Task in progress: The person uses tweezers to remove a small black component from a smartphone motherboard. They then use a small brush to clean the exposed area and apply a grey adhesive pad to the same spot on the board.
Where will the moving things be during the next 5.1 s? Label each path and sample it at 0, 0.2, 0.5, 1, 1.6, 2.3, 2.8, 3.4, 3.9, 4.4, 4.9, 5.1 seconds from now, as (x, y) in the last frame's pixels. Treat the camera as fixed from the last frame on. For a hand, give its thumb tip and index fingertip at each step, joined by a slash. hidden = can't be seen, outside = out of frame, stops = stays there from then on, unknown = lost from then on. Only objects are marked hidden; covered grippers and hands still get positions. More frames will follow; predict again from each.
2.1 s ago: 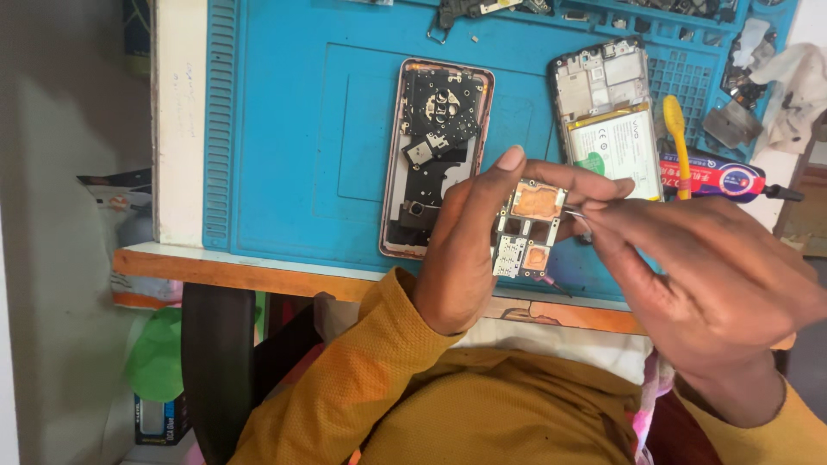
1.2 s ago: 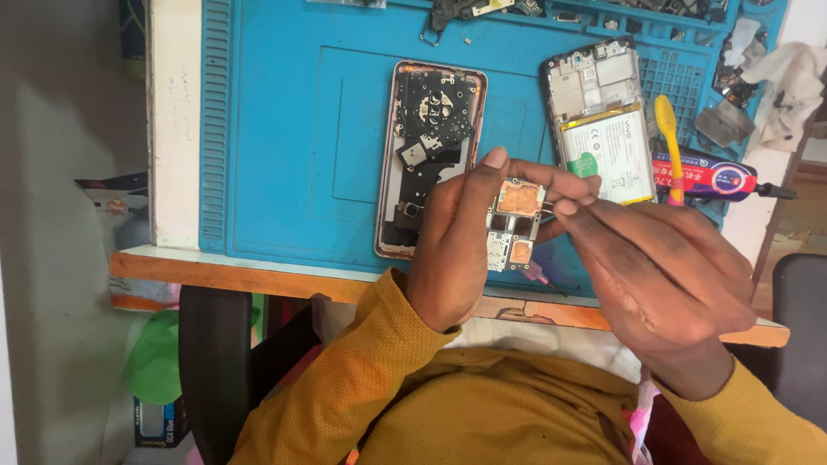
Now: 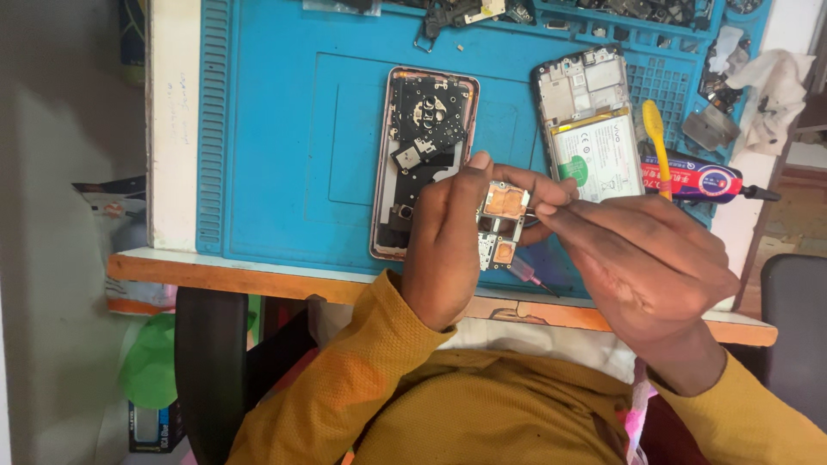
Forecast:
smartphone motherboard with copper foil shields: (500, 226) (502, 228) (509, 228) (509, 228) (504, 227) (507, 231) (502, 227) (501, 233) (519, 241) (513, 236) (517, 235) (508, 235)
metal tweezers: (549, 217) (551, 220) (554, 217) (568, 216) (549, 216) (553, 218) (568, 213) (539, 219) (553, 233) (563, 223) (570, 226) (565, 216)
left hand: (472, 151)/(553, 192) (475, 157)/(554, 195) (486, 161)/(560, 194) (481, 158)/(567, 188) (474, 158)/(557, 191) (483, 164)/(561, 194) (470, 160)/(554, 179) (472, 167)/(551, 199) (498, 183)/(562, 206) (484, 175)/(565, 191) (489, 174)/(567, 178) (470, 162)/(565, 173)
right hand: (565, 224)/(557, 199) (566, 225)/(560, 204) (569, 219)/(567, 200) (569, 210)/(578, 199) (558, 218)/(558, 202) (568, 223)/(563, 202) (561, 221)/(548, 201) (546, 220)/(545, 208) (578, 221)/(565, 216) (557, 219)/(564, 199) (551, 228)/(566, 193) (563, 222)/(564, 189)

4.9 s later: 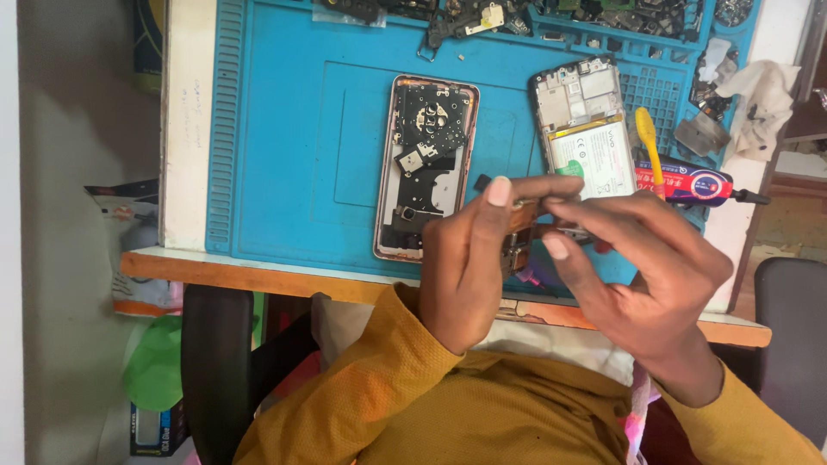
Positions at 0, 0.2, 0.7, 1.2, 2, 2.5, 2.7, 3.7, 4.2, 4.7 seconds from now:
smartphone motherboard with copper foil shields: (518, 236) (509, 237) (511, 241) (505, 234) (499, 235) (498, 237) (496, 235) (511, 238) stops
metal tweezers: (569, 229) (563, 219) (584, 232) (556, 224) (543, 226) (536, 230) (535, 228) (575, 230) (571, 231) (559, 234)
left hand: (491, 177)/(565, 183) (473, 166)/(564, 178) (480, 170)/(566, 197) (466, 165)/(555, 193) (461, 167)/(544, 200) (459, 172)/(538, 204) (461, 171)/(538, 208) (485, 176)/(556, 201) (472, 174)/(548, 199) (482, 178)/(548, 207)
right hand: (550, 231)/(564, 196) (562, 225)/(563, 193) (571, 225)/(585, 203) (564, 225)/(568, 212) (551, 233)/(553, 224) (540, 239)/(546, 227) (551, 251)/(552, 228) (555, 227)/(565, 221) (557, 236)/(549, 221) (553, 244)/(551, 230)

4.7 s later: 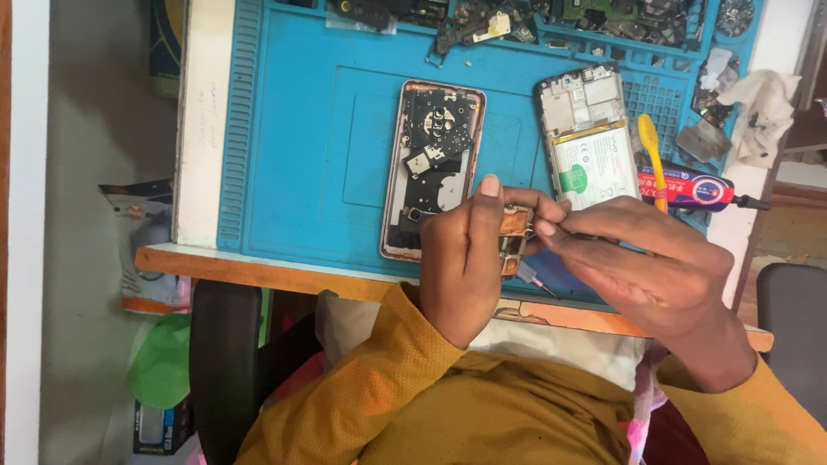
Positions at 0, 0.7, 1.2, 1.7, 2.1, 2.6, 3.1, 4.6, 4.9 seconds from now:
right hand: (557, 244)/(555, 229) (579, 234)/(567, 221) (588, 230)/(568, 216) (582, 224)/(564, 210) (568, 222)/(554, 208) (570, 225)/(558, 211) (564, 235)/(557, 222) (569, 225)/(560, 205) (556, 227)/(554, 205)

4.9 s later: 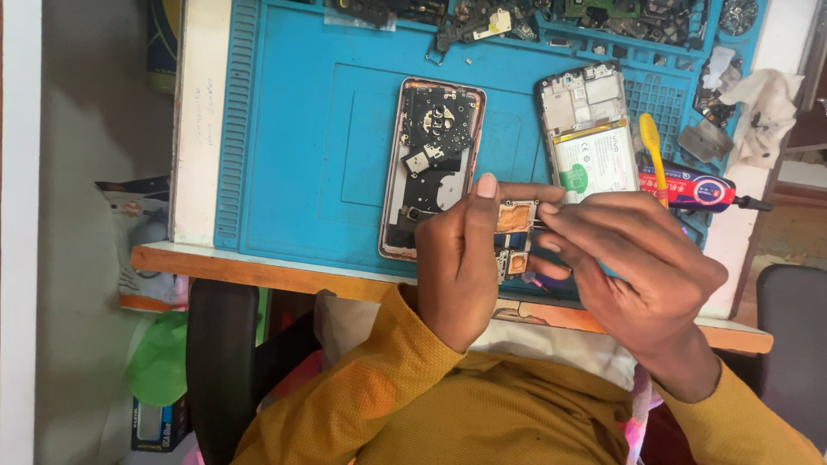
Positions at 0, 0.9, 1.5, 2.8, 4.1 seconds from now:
smartphone motherboard with copper foil shields: (513, 239) (518, 244) (526, 247) (536, 241) (551, 232)
metal tweezers: (554, 229) (549, 235) (600, 254) (625, 282) (644, 289)
left hand: (483, 176)/(554, 196) (493, 186)/(552, 207) (487, 182)/(554, 170) (552, 242)/(565, 199) (563, 241)/(563, 194)
right hand: (559, 228)/(558, 206) (583, 241)/(564, 212) (547, 267)/(554, 235) (563, 261)/(570, 237) (577, 255)/(591, 227)

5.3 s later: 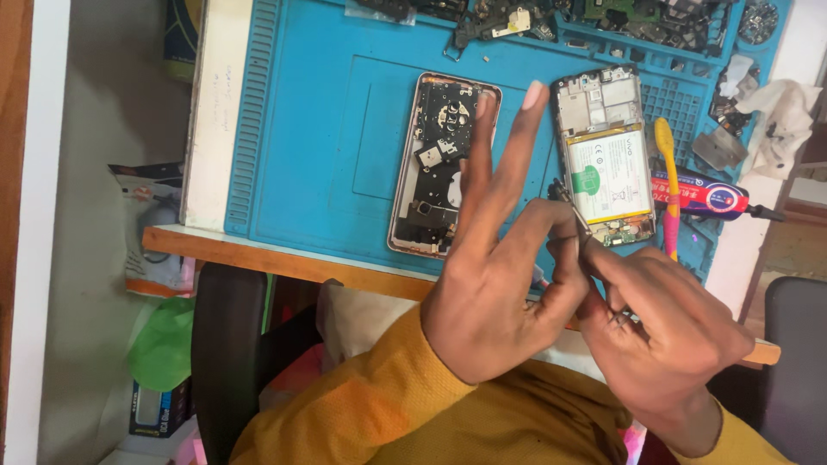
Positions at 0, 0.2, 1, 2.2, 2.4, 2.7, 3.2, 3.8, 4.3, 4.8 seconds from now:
smartphone motherboard with copper foil shields: (569, 222) (566, 220) (573, 218) (573, 236) (549, 216) (510, 199) (530, 216) (535, 219) (542, 225) (543, 232)
metal tweezers: (632, 315) (634, 307) (647, 297) (666, 273) (640, 249) (604, 217) (599, 239) (582, 228) stops
left hand: (572, 246)/(564, 228) (579, 251)/(563, 231) (582, 235)/(566, 224) (558, 203)/(546, 173) (549, 189)/(583, 162) (525, 191)/(540, 139) (548, 226)/(566, 163) (549, 227)/(568, 171) (551, 231)/(566, 181) (555, 237)/(569, 185)
right hand: (588, 276)/(599, 241) (591, 274)/(602, 236) (593, 256)/(609, 229) (602, 249)/(605, 224) (610, 240)/(596, 186) (609, 220)/(605, 167) (580, 232)/(594, 208) (575, 234)/(581, 209) (573, 236)/(581, 210) (577, 228)/(588, 213)

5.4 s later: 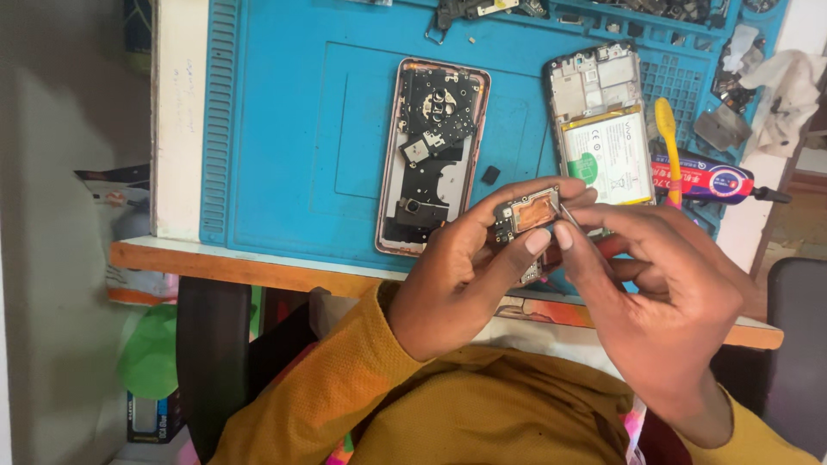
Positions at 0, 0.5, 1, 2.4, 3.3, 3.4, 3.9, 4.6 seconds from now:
smartphone motherboard with copper foil shields: (530, 232) (531, 233) (532, 235) (531, 238) (539, 259) (542, 262) (538, 255) (537, 252)
metal tweezers: (575, 227) (573, 225) (570, 226) (572, 224) (576, 244) (569, 246) (593, 239) (579, 237)
left hand: (544, 237)/(573, 188) (545, 237)/(570, 189) (542, 244)/(567, 191) (546, 245)/(568, 186) (548, 270)/(586, 211) (553, 271)/(589, 217) (549, 265)/(582, 201) (547, 260)/(578, 203)
right hand: (569, 227)/(582, 206) (567, 223)/(581, 203) (566, 225)/(584, 209) (566, 230)/(573, 215) (578, 239)/(586, 223) (571, 245)/(585, 231) (590, 236)/(607, 211) (591, 232)/(595, 222)

